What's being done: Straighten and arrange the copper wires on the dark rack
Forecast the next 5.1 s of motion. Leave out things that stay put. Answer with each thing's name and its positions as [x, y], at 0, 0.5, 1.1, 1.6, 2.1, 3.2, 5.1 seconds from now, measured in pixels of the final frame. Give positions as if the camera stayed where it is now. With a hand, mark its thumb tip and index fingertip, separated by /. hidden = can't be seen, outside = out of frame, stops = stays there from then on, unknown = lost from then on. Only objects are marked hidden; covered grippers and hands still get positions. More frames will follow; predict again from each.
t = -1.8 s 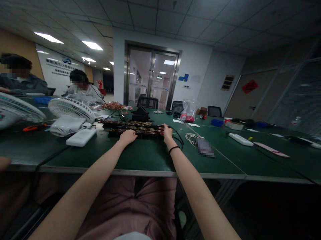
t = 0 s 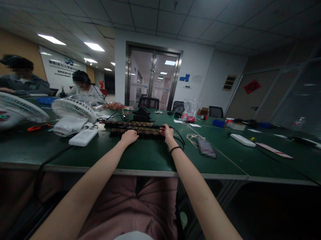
left hand: [138, 136]/[135, 139] [138, 137]/[135, 139] [138, 137]/[135, 139] [138, 136]/[135, 139] [138, 136]/[135, 139] [138, 136]/[135, 139] [160, 127]/[160, 126]

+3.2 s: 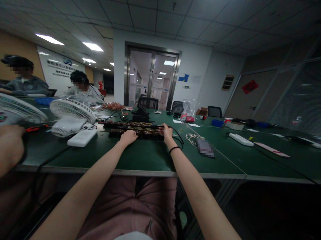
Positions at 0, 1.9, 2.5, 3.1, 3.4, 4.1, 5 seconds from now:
left hand: [137, 137]/[134, 139] [159, 127]/[159, 126] [160, 128]/[160, 126] [160, 128]/[160, 126] [158, 128]/[160, 126] [139, 130]/[136, 124] [135, 129]/[128, 123]

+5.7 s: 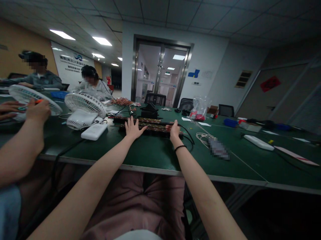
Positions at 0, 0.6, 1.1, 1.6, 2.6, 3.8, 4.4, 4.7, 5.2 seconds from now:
left hand: [146, 126]/[137, 119] [135, 117]/[124, 110] [142, 124]/[128, 111] [146, 129]/[136, 116] [141, 125]/[135, 119] [148, 131]/[145, 123] [146, 129]/[145, 124] [137, 124]/[137, 121] [139, 124]/[137, 125]
right hand: [176, 120]/[169, 122] [174, 123]/[172, 124] [175, 122]/[174, 123] [171, 120]/[170, 121] [167, 121]/[166, 121] stops

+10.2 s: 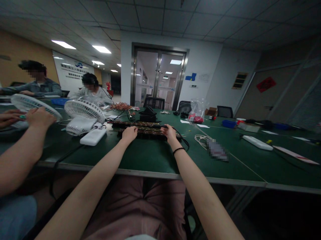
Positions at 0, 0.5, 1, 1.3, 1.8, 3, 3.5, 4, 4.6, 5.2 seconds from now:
left hand: [137, 129]/[136, 130] [137, 130]/[136, 130] [133, 128]/[131, 128] [129, 126]/[127, 129] [131, 126]/[126, 131] [131, 128]/[128, 132] [131, 129]/[128, 132] [129, 124]/[127, 129] [130, 129]/[127, 132] [130, 129]/[128, 133]

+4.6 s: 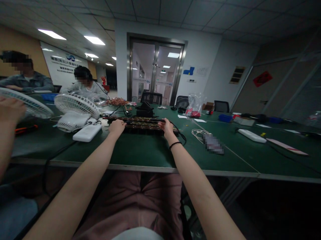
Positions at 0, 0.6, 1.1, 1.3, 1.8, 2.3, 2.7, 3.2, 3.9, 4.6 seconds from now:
left hand: [126, 124]/[123, 128] [126, 124]/[124, 128] [127, 121]/[125, 127] [128, 125]/[126, 129] [125, 124]/[125, 126] [118, 118]/[116, 123] [117, 119]/[113, 124] [104, 119]/[109, 124] [125, 121]/[123, 127] [125, 123]/[124, 126]
right hand: [165, 119]/[162, 119] [164, 119]/[161, 119] [164, 120]/[162, 121] [164, 120]/[161, 121] [162, 119]/[159, 119] [156, 121]/[153, 121] stops

